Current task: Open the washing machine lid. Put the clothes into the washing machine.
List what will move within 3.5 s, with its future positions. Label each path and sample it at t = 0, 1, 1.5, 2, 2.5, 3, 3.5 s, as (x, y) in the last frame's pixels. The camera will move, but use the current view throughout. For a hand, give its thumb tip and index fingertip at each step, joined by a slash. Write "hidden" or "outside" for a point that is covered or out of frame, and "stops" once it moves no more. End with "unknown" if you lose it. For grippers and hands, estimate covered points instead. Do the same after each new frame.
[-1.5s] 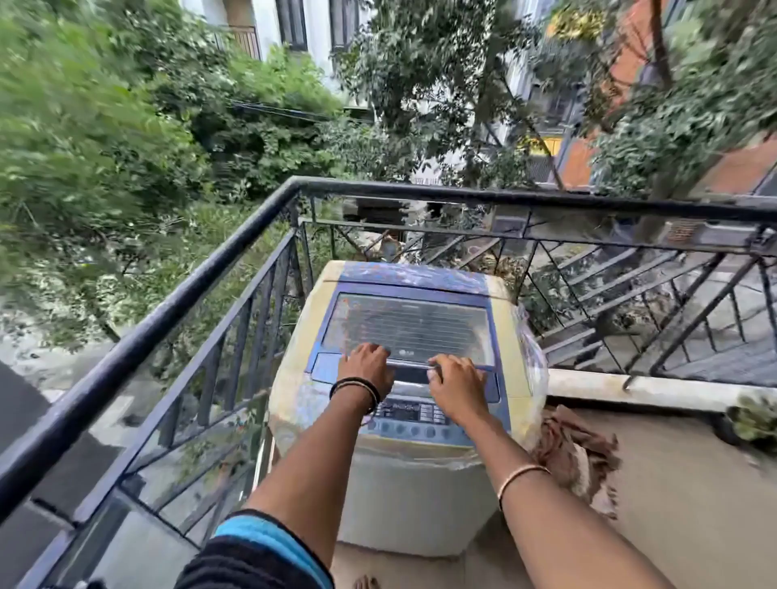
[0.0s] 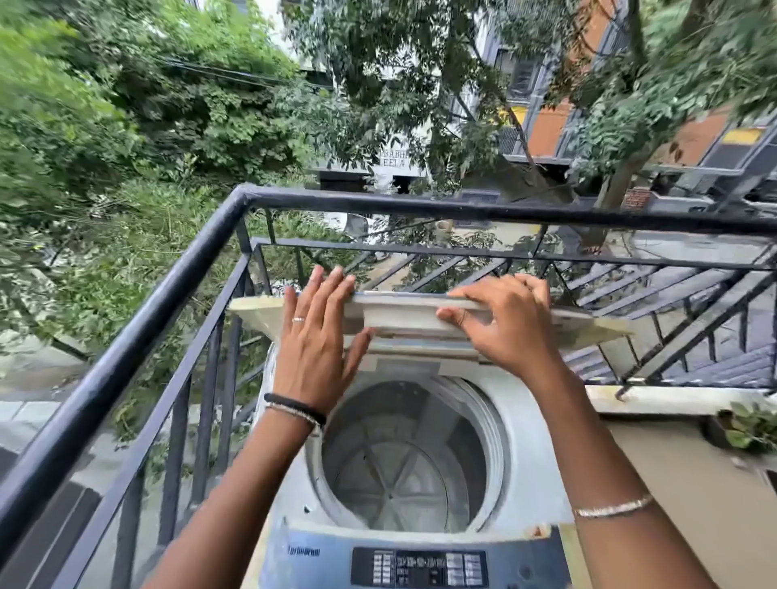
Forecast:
washing machine lid: (419, 325) (413, 292) (410, 291) (378, 287) stops
rust-orange and white cloth: (581, 510) (581, 510) (581, 510) (581, 510) (581, 510) (581, 510) (575, 485)
left hand: (369, 325)/(349, 282) (375, 218)/(357, 195) (375, 244)/(352, 197) (489, 339)/(479, 300) (688, 462)/(675, 433) (633, 468)/(616, 450) (579, 482)/(558, 479)
right hand: (439, 306)/(453, 296) (433, 196)/(444, 197) (473, 229)/(483, 212) (592, 350)/(581, 333) (741, 466)/(725, 450) (701, 487)/(689, 483) (608, 472)/(613, 457)

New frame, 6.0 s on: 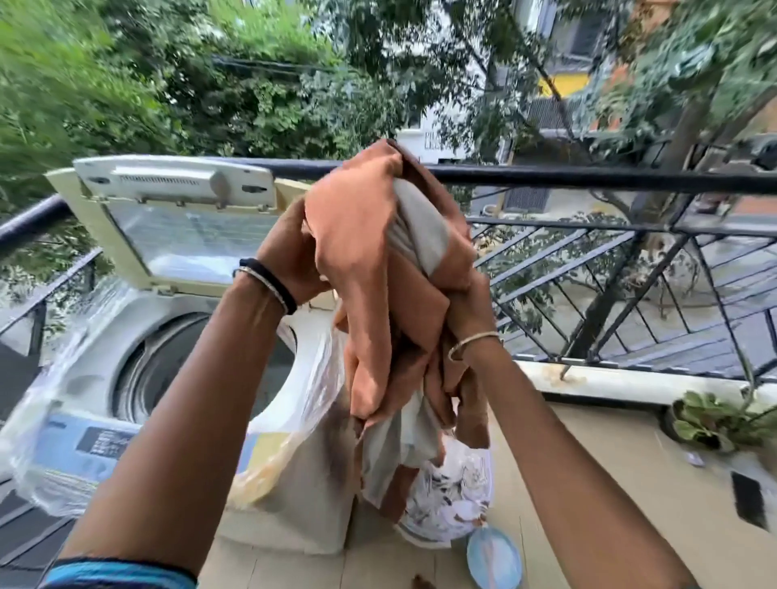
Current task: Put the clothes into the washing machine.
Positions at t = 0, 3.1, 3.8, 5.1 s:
rust-orange and white cloth: (391, 291) (224, 380) (242, 397) (242, 397)
left hand: (333, 190)/(368, 208) (160, 356)/(161, 357) (193, 361)/(200, 362) (407, 445)/(412, 444)
right hand: (440, 279)/(439, 274) (228, 367)/(243, 340) (254, 380)/(242, 371) (472, 486)/(458, 472)

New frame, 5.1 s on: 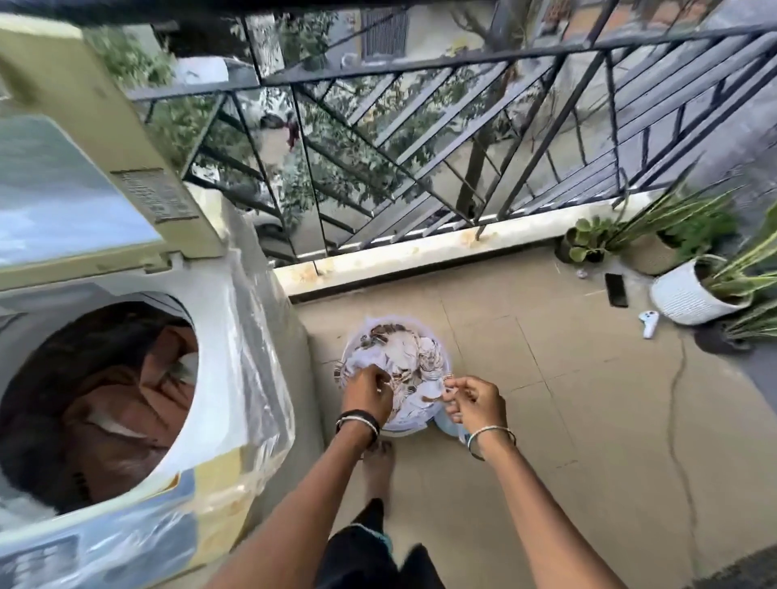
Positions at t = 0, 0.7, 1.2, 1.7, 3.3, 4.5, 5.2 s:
off-white sheet: (401, 367) (391, 358) (392, 356) (395, 357) hidden outside outside
left hand: (385, 386)/(388, 380) (364, 375)/(355, 371) (360, 381)/(351, 369) (383, 366)/(375, 359) unknown
right hand: (461, 396)/(447, 391) (382, 387)/(393, 372) (375, 376)/(377, 374) (395, 366)/(387, 355) unknown

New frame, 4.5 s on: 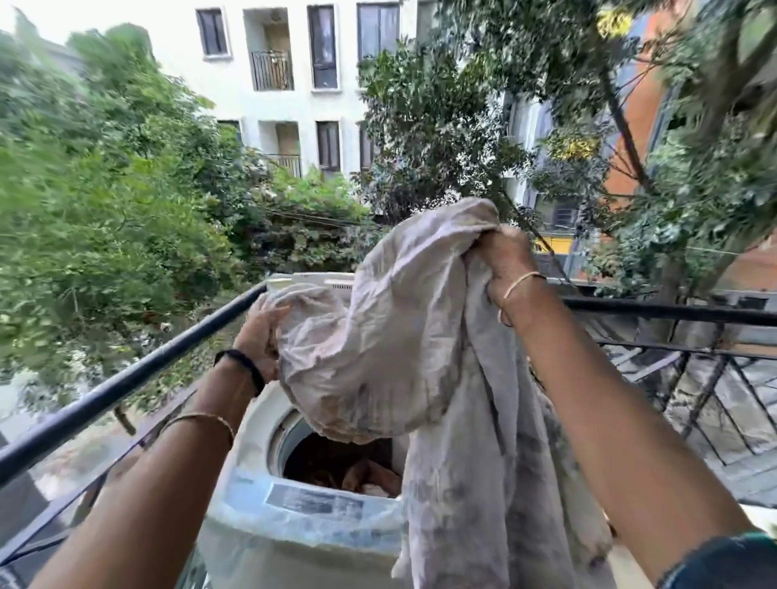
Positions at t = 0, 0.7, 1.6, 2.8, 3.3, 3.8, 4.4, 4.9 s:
off-white sheet: (425, 352) (361, 310) (375, 432) (346, 464) (352, 482) (350, 475) stops
left hand: (299, 305)/(300, 296) (272, 302)/(270, 292) (344, 412)/(348, 400) (333, 465)/(337, 443) (346, 488)/(344, 485) (411, 437)/(416, 438) (539, 524)/(545, 528) (536, 528)/(536, 532)
right hand: (469, 235)/(462, 236) (386, 195)/(381, 184) (385, 416)/(395, 389) (358, 466)/(363, 468) (385, 458)/(375, 450) (449, 471)/(440, 462) (591, 568)/(578, 551) (600, 569)/(589, 559)

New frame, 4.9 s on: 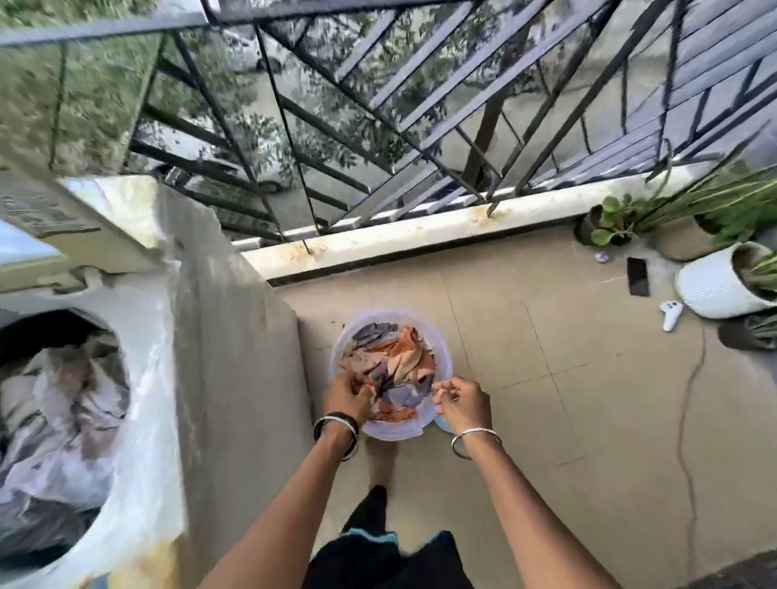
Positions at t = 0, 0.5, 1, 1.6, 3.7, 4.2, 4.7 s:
purple and orange patterned sheet: (391, 368) (387, 354) (385, 359) (423, 376) (83, 463) hidden hidden
left hand: (367, 390)/(368, 392) (366, 357)/(366, 356) (384, 378)/(372, 365) (418, 386)/(392, 355) unknown
right hand: (445, 398)/(432, 396) (405, 372)/(403, 339) (393, 360)/(396, 363) (444, 392)/(415, 377) (199, 195)/(230, 160) unknown

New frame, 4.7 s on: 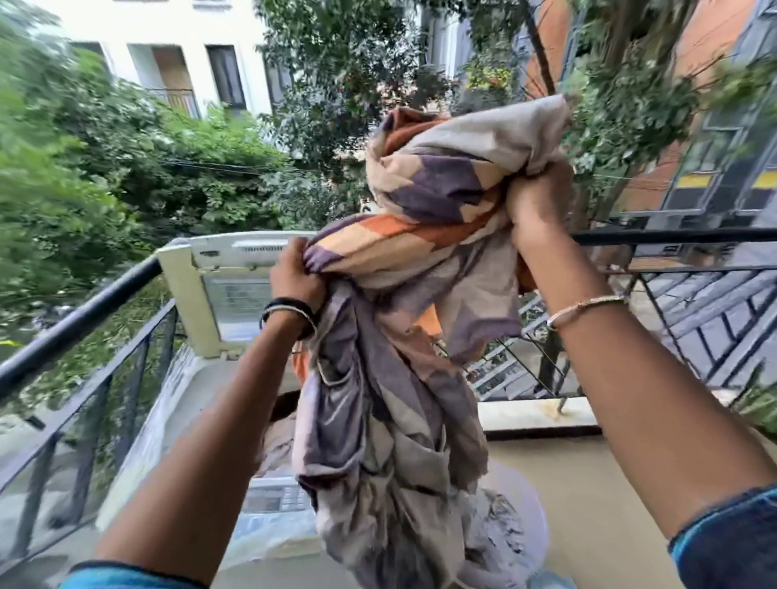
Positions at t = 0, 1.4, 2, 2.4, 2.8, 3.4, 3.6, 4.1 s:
purple and orange patterned sheet: (401, 316) (322, 416) (325, 439) (343, 444) (333, 432) (348, 434) (347, 435) (355, 424)
left hand: (315, 271)/(320, 258) (266, 434)/(255, 403) (293, 454)/(291, 425) (302, 446)/(294, 428) (353, 440)/(354, 423) (384, 475)/(384, 469) (379, 477)/(382, 468) (300, 401)/(298, 392)
right hand: (526, 164)/(523, 159) (338, 386)/(339, 372) (315, 407)/(311, 408) (395, 434)/(402, 411) (408, 426)/(413, 420) (409, 419)/(416, 429) (401, 406)/(411, 412) (362, 396)/(376, 394)

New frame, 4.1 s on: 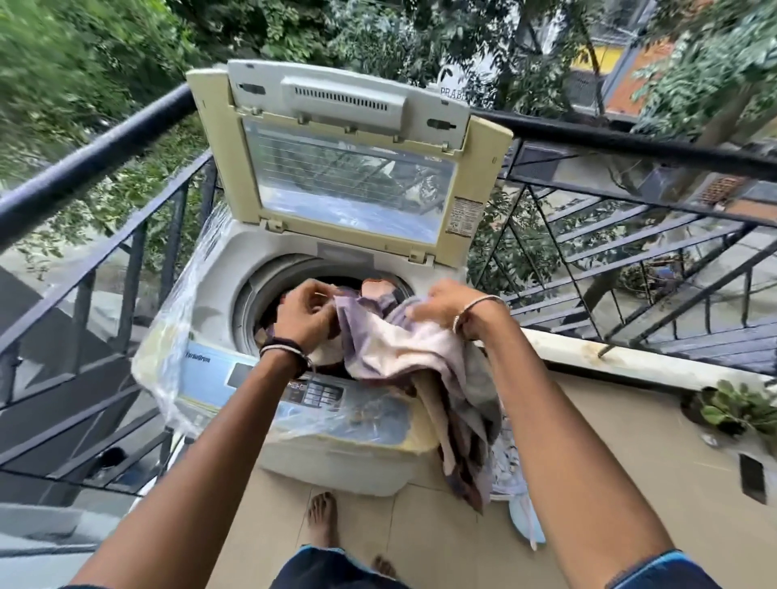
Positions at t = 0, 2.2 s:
purple and orange patterned sheet: (395, 346) (336, 368)
left hand: (338, 305)/(337, 294) (337, 357)/(315, 352)
right hand: (410, 317)/(428, 320) (357, 379)/(362, 361)

